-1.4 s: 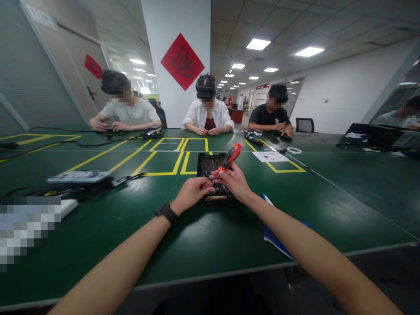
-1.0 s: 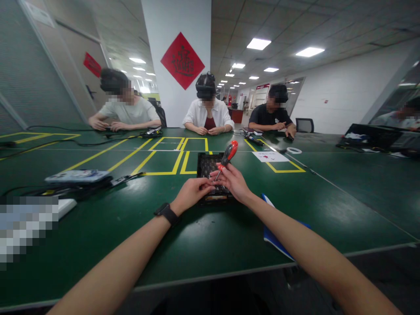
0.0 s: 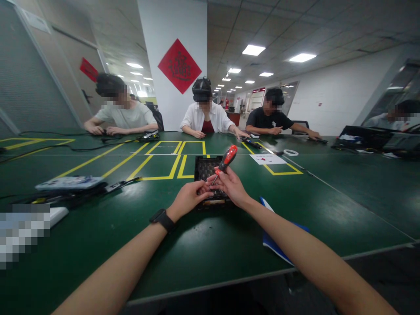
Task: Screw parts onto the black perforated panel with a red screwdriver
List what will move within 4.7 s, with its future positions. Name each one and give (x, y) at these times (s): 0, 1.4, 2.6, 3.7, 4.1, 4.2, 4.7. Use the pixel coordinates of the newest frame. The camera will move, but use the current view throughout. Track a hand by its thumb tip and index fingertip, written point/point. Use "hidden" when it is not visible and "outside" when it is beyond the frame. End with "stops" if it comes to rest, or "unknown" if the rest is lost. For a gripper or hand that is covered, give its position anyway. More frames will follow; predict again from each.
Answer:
left hand: (213, 194)/(208, 194) (213, 194)/(209, 194) (213, 191)/(211, 192) (210, 186)/(208, 192) (210, 187)/(209, 193) (209, 185)/(209, 191) (209, 184)/(209, 191)
right hand: (221, 173)/(217, 169) (221, 173)/(216, 168) (224, 170)/(219, 166) (224, 164)/(220, 165) (228, 160)/(223, 161) (226, 160)/(221, 161) (229, 164)/(225, 164)

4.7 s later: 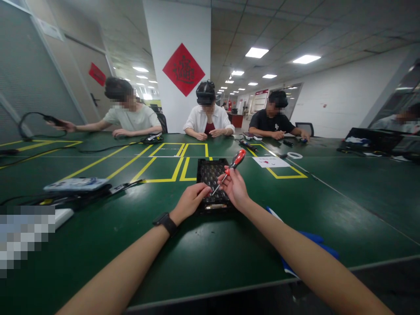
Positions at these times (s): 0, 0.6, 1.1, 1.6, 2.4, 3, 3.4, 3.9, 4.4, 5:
left hand: (210, 188)/(211, 195) (213, 196)/(213, 197) stops
right hand: (231, 168)/(227, 167) (224, 177)/(219, 173) (227, 176)/(220, 173) (224, 177)/(218, 172) (225, 178)/(223, 176) stops

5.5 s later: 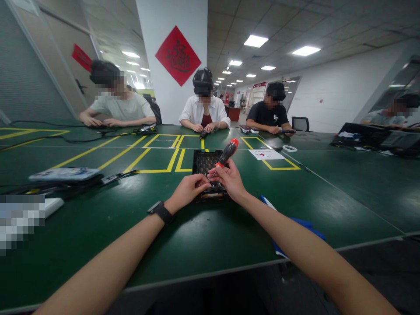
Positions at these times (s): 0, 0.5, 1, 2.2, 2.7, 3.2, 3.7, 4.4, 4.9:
red and black screwdriver: (222, 159) (223, 161) (223, 160) (225, 160) (230, 162) (234, 164) (237, 166) stops
left hand: (211, 186)/(208, 186) (209, 184)/(209, 186) (212, 186)/(207, 186) (209, 183)/(211, 187) (198, 173)/(201, 175) (202, 176)/(204, 176) (206, 180)/(205, 175) (207, 181)/(206, 178) (207, 182)/(207, 180)

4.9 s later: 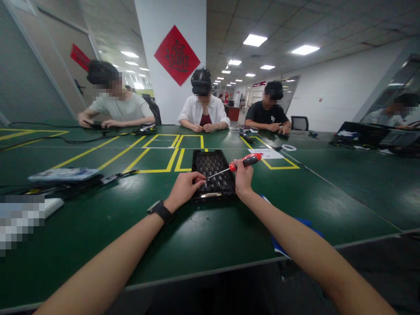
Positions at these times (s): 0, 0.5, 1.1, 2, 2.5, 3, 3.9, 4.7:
red and black screwdriver: (236, 165) (234, 161) (239, 160) (238, 161) (244, 166) (240, 162) stops
left hand: (206, 181)/(206, 179) (205, 181)/(206, 179) (208, 177)/(213, 180) (210, 181)/(215, 190) (195, 173)/(195, 166) (198, 171)/(199, 164) (214, 176)/(215, 182) (215, 176)/(215, 185)
right hand: (236, 160)/(235, 164) (226, 160)/(226, 160) (236, 157)/(232, 162) (234, 158)/(231, 164) (248, 157)/(242, 164) (244, 153)/(237, 161) (241, 156)/(234, 164) (239, 157)/(232, 163)

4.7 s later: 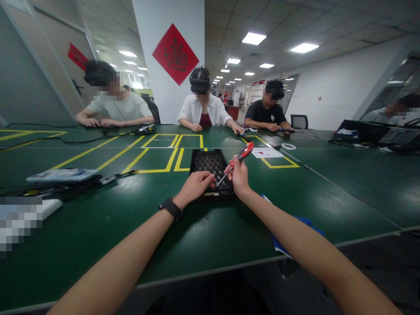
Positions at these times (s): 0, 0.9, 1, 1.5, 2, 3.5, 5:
red and black screwdriver: (236, 162) (235, 160) (233, 158) (230, 155) (228, 154) stops
left hand: (215, 176)/(215, 185) (220, 186)/(216, 185) stops
right hand: (239, 156)/(232, 162) (232, 158)/(227, 162) (232, 158)/(225, 160) (228, 160)/(223, 159) stops

